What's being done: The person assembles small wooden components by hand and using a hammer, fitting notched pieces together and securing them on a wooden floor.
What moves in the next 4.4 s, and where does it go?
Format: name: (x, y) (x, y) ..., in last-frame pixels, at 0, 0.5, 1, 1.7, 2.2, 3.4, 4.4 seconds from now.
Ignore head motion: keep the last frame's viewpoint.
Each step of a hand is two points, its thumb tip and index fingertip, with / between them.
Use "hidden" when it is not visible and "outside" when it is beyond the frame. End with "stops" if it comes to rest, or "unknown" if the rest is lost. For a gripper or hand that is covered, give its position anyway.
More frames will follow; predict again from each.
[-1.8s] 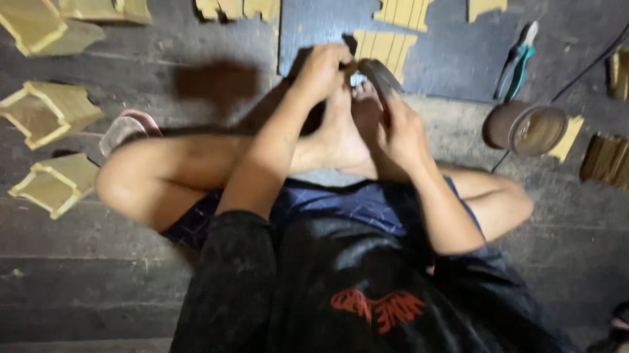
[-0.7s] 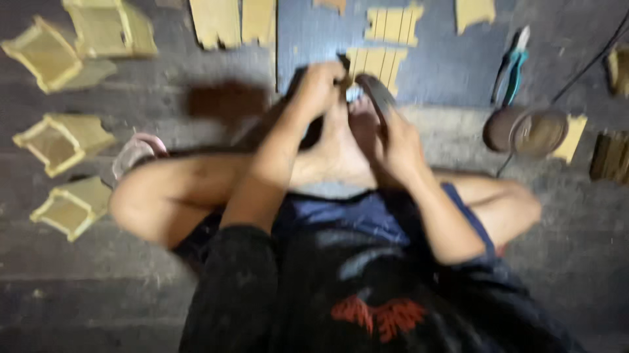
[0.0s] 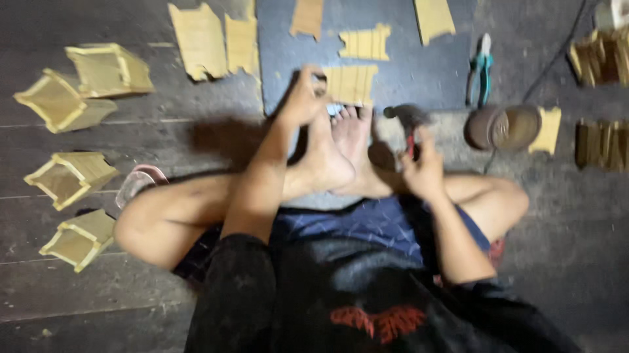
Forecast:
claw hammer with red and black handle: (410, 132) (419, 148) (456, 148) stops
partly assembled wooden box: (348, 84) (349, 80) (410, 132) (455, 142) (455, 131) (347, 99) (342, 95)
orange-brown notched wooden panel: (308, 17) (308, 17) (308, 17) (308, 17) (333, 30) (357, 93) (354, 90)
left hand: (334, 100)/(322, 73) (336, 90)/(318, 62) (394, 154)/(397, 142) (326, 69)/(313, 34) (316, 48)/(314, 26) (326, 113)/(326, 97) (325, 107)/(321, 99)
right hand: (401, 151)/(413, 127) (411, 155)/(426, 137) (404, 134)/(412, 121) (462, 148)/(472, 138) (452, 142)/(471, 118) (362, 114)/(367, 93) (364, 111)/(367, 101)

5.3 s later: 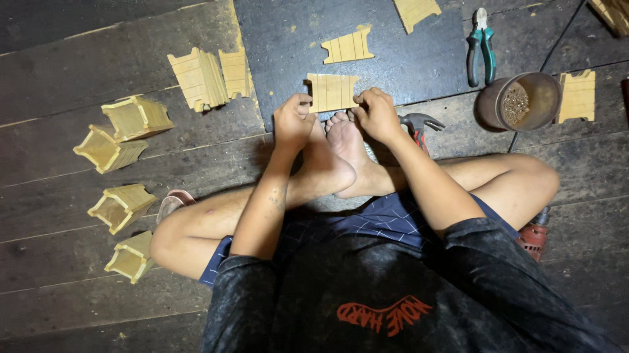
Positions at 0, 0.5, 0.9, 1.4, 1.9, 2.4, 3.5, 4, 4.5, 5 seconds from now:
left hand: (316, 114)/(311, 101) (324, 117)/(319, 85) (339, 115)/(345, 76) stops
right hand: (354, 110)/(358, 104) (356, 110)/(360, 103) (356, 110)/(360, 104) (417, 95)/(422, 83) (517, 87)/(519, 83) (514, 102)/(514, 101) (517, 97)/(514, 92) (529, 97)/(530, 91) (392, 95)/(395, 95) (358, 103)/(360, 104)

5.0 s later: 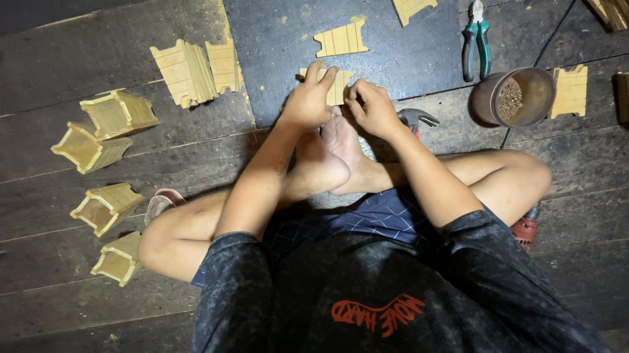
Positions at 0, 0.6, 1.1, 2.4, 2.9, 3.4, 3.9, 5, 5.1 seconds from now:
claw hammer with red and black handle: (414, 126) (414, 126) (412, 126) (358, 124) (368, 119) (371, 119) (361, 124) (405, 128) (407, 125)
left hand: (334, 111)/(337, 72) (333, 109)/(337, 70) (329, 111)/(335, 66) (326, 108)/(333, 73) (329, 109)/(334, 72) (330, 107)/(335, 69) (327, 104)/(334, 67) (318, 114)/(326, 67) (304, 113)/(314, 70)
right hand: (352, 100)/(354, 100) (345, 102)/(349, 102) (399, 131)/(413, 125) (362, 140)/(367, 117) (364, 139)/(373, 128) (365, 139)/(372, 129) (362, 143)/(368, 135) (400, 142)/(408, 109) (404, 141)/(410, 111)

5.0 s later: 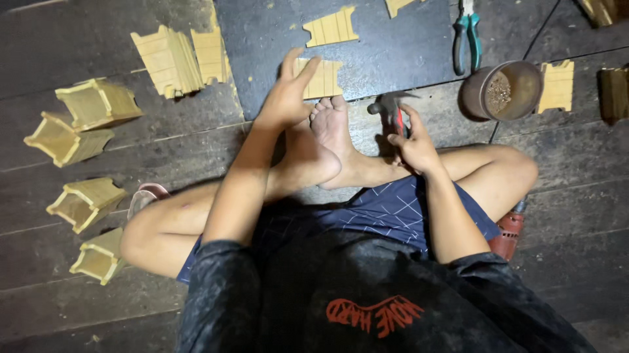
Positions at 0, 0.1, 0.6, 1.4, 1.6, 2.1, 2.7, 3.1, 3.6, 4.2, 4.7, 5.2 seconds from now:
left hand: (309, 106)/(317, 57) (294, 105)/(305, 60) (289, 101)/(297, 78) (295, 100)/(293, 89) (296, 100)/(293, 92) stops
right hand: (392, 136)/(400, 103) (395, 134)/(402, 104) (513, 87)/(509, 78) (497, 101)/(502, 96) (498, 100)/(498, 96) (497, 102)/(499, 99) (511, 88)/(502, 74) (472, 66)/(477, 64) (390, 85)/(396, 83) (316, 92)/(320, 89) (311, 95)/(318, 92) (313, 103)/(317, 79)

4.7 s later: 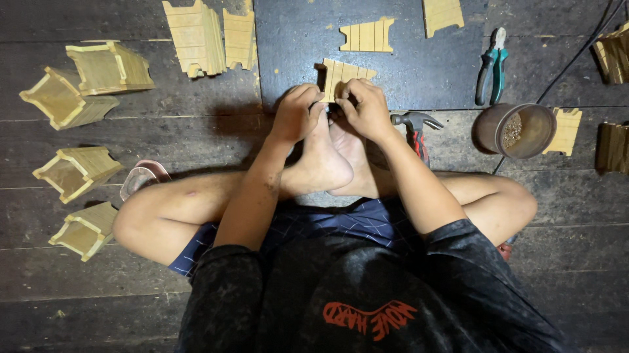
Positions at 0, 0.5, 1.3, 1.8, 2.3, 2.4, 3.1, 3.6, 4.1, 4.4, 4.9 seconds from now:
claw hammer with red and black handle: (417, 133) (417, 133) (401, 125) (369, 120) (375, 125) (358, 124) (353, 120) (351, 118) (362, 129) (431, 135) (443, 138)
partly assembled wooden box: (345, 83) (342, 82) (342, 83) (342, 77) (343, 79) (345, 81) (342, 80) (342, 80) (343, 88) (340, 81) (326, 75)
left hand: (323, 101)/(321, 97) (324, 99)/(322, 96) (319, 91)/(312, 90) (319, 91)/(307, 94) (319, 92)/(307, 94) (318, 91)/(308, 93) (317, 92)/(310, 96) (321, 90)/(312, 91) (307, 77)/(312, 75) (334, 97)/(321, 66) (316, 54)/(297, 43)
right hand: (337, 99)/(345, 97) (340, 108)/(349, 86) (387, 143)/(407, 111) (356, 138)/(364, 133) (356, 140)/(363, 142) (354, 141)/(361, 135) (351, 141)/(360, 124) (349, 143)/(357, 128) (363, 142)/(368, 118) (420, 152)/(439, 123) (439, 149)/(453, 132)

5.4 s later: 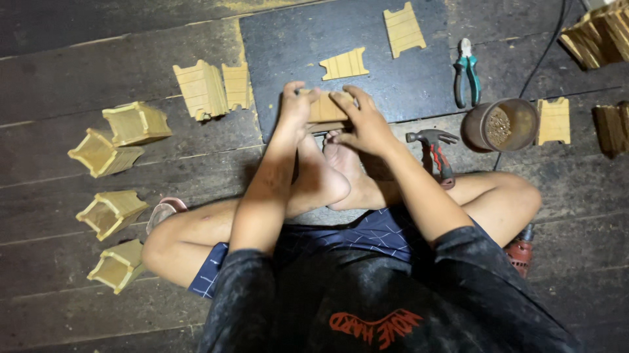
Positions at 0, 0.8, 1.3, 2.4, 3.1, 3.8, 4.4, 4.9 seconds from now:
partly assembled wooden box: (326, 111) (331, 102) (331, 105) (329, 104) (331, 104) (336, 100) (336, 100) (337, 109)
narrow yellow notched wooden panel: (344, 65) (344, 65) (344, 65) (385, 80) (396, 76) stops
wide yellow notched wooden panel: (404, 29) (404, 29) (404, 29) (404, 29) (405, 22) (360, 83) (337, 54) (338, 102)
left hand: (318, 89)/(300, 83) (325, 124)/(328, 83) (325, 130)/(327, 90) (325, 127)/(324, 90) (329, 125)/(324, 90) (355, 82)/(354, 38) (325, 66)/(307, 64) (338, 131)/(338, 87)
right hand: (337, 139)/(336, 92) (342, 126)/(340, 88) (339, 127)/(337, 89) (393, 110)/(400, 75) (386, 53)/(414, 19) (386, 98)/(354, 56) (342, 92)/(351, 44) (343, 132)/(342, 83)

